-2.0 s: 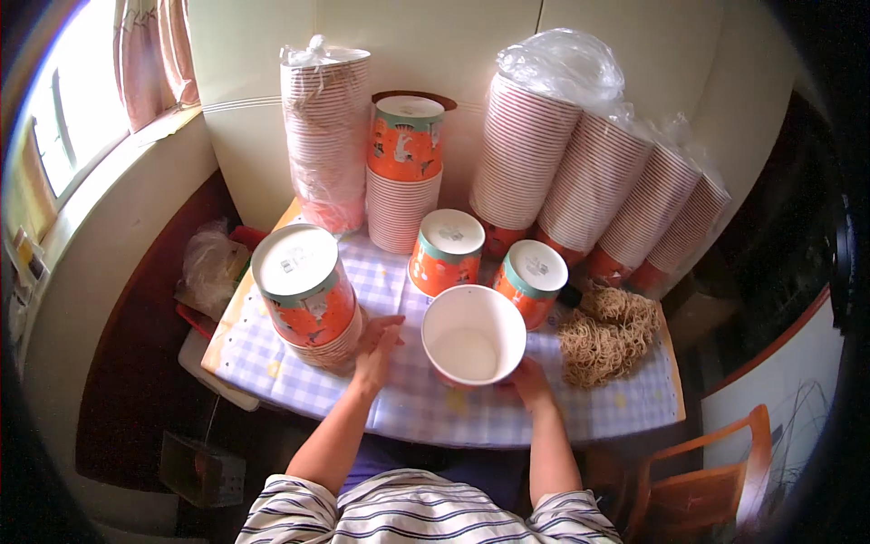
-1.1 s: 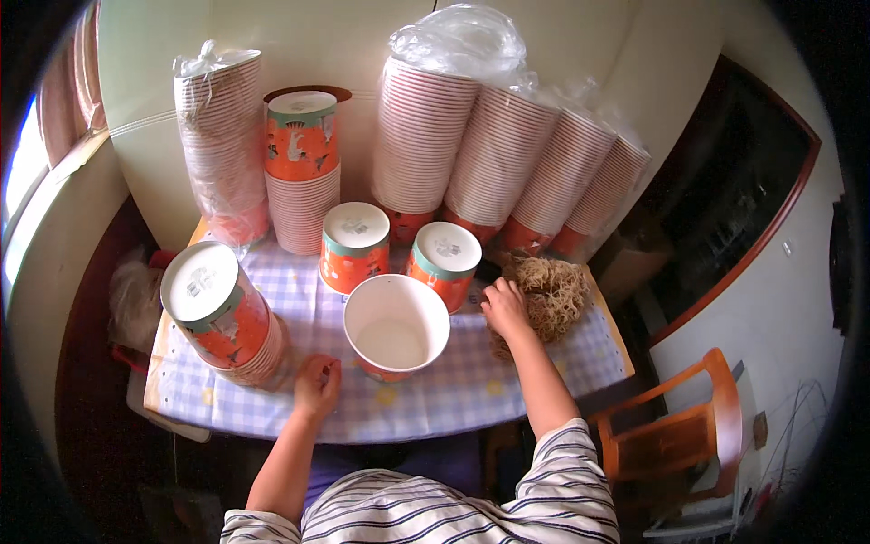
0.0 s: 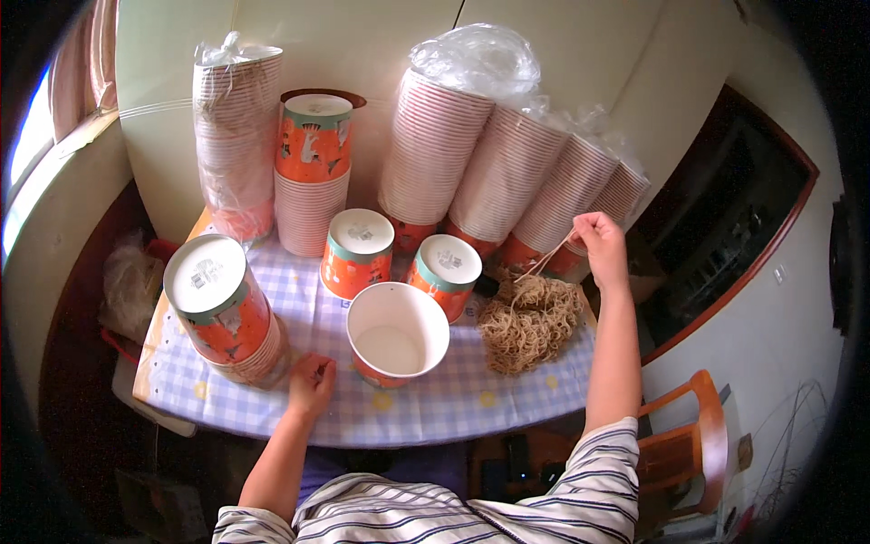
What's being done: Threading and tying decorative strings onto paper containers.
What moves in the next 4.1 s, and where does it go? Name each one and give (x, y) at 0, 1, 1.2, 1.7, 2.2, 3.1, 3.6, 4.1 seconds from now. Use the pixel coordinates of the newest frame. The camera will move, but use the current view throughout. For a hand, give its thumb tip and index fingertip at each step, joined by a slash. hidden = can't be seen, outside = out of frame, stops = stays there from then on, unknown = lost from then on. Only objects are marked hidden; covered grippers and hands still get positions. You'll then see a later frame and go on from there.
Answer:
piece of tan twine: (545, 260) (459, 382) (449, 392) (432, 397) (400, 429) (392, 424) (416, 415) (406, 425)
left hand: (332, 364)/(331, 365) (451, 397)/(444, 389) (403, 423)/(401, 426) (367, 435)/(371, 440) (384, 428)/(387, 439) (376, 423)/(390, 432) (383, 433)/(389, 439) (375, 436)/(377, 441)
right hand: (576, 219)/(573, 226) (470, 371)/(472, 369) (498, 347)/(496, 351) (505, 340)/(503, 343) (412, 439)/(405, 405) (400, 420)/(400, 417) (389, 443)/(377, 412) (386, 437)/(386, 431)

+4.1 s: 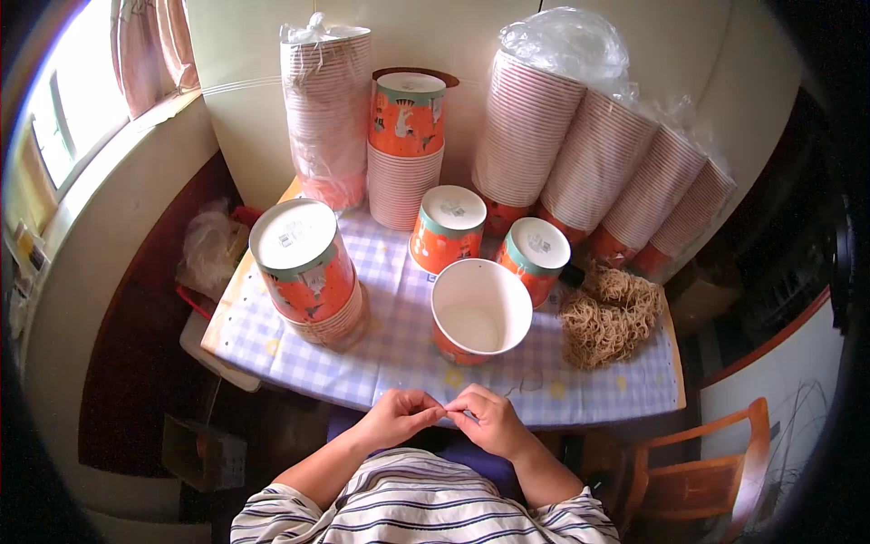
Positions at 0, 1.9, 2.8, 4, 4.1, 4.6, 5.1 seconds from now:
open orange paper bucket with white interior: (480, 311) (480, 311) (476, 325) (463, 351) stops
piece of tan twine: (473, 404) (490, 406) (556, 370) (437, 322) (438, 322) (430, 321) (440, 340)
left hand: (439, 411)/(441, 416) (433, 420)/(434, 415) (440, 288)/(439, 265) (411, 325)/(413, 319) (410, 326)/(413, 318) (414, 324)/(419, 317) (396, 330)/(400, 335)
right hand: (451, 414)/(452, 407) (448, 422)/(450, 415) (552, 360)/(553, 359) (436, 321)/(435, 322) (435, 321)/(434, 322) (430, 320)/(429, 321) (447, 390)/(459, 347)

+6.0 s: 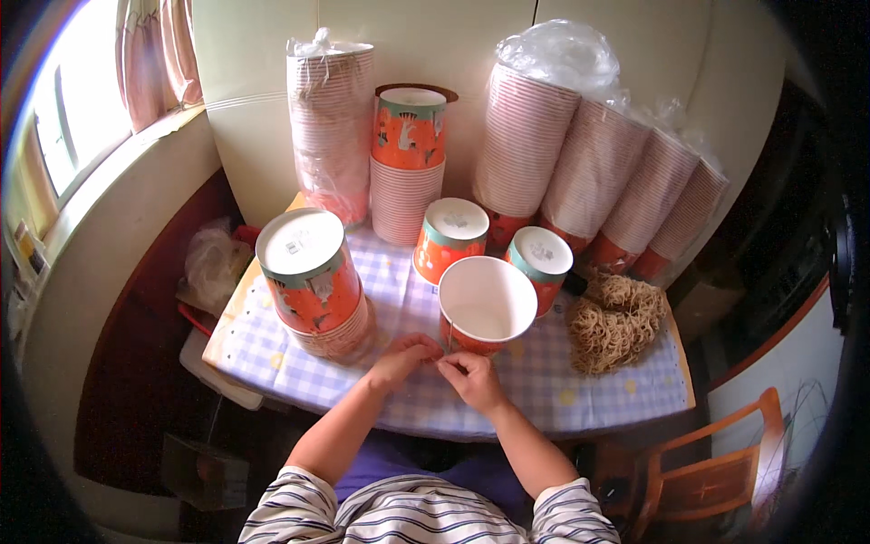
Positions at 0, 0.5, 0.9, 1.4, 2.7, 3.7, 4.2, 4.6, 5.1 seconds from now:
open orange paper bucket with white interior: (485, 305) (468, 294) stops
left hand: (432, 347)/(437, 348) (430, 355)/(434, 359) (427, 349)/(431, 350) (438, 351)/(439, 350) (436, 359)/(447, 325) (433, 347)/(435, 326) stops
right hand: (443, 364)/(440, 364) (444, 364)/(434, 363) (460, 349)/(455, 349) (441, 350)/(444, 345) (444, 353)/(445, 350) (452, 347)/(454, 343) (450, 347)/(453, 344) (450, 347)/(452, 343) (447, 339)/(451, 335)

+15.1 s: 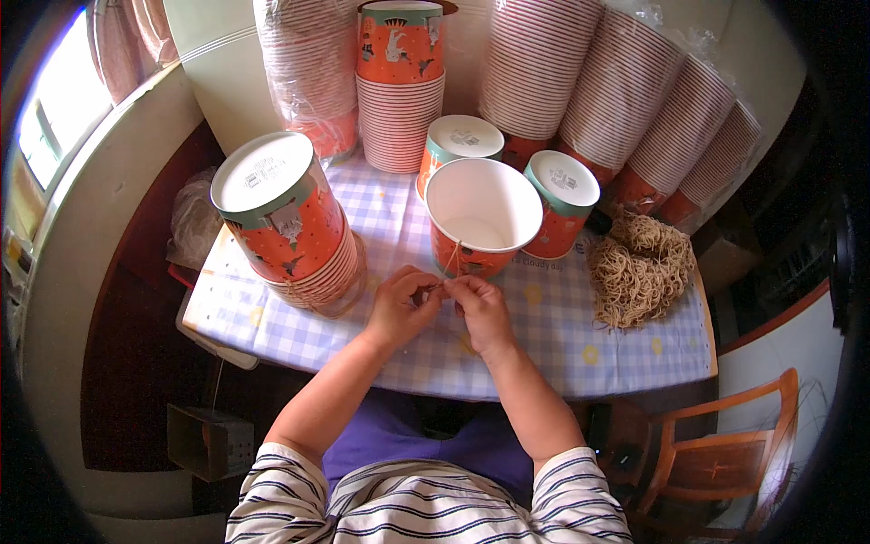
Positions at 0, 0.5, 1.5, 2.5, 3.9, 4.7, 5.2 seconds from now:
left hand: (438, 292)/(439, 283) (438, 296)/(437, 284) (436, 292)/(440, 280) (433, 292)/(433, 287) (436, 292)/(436, 293) (434, 295)/(435, 294) (436, 305)/(435, 301)

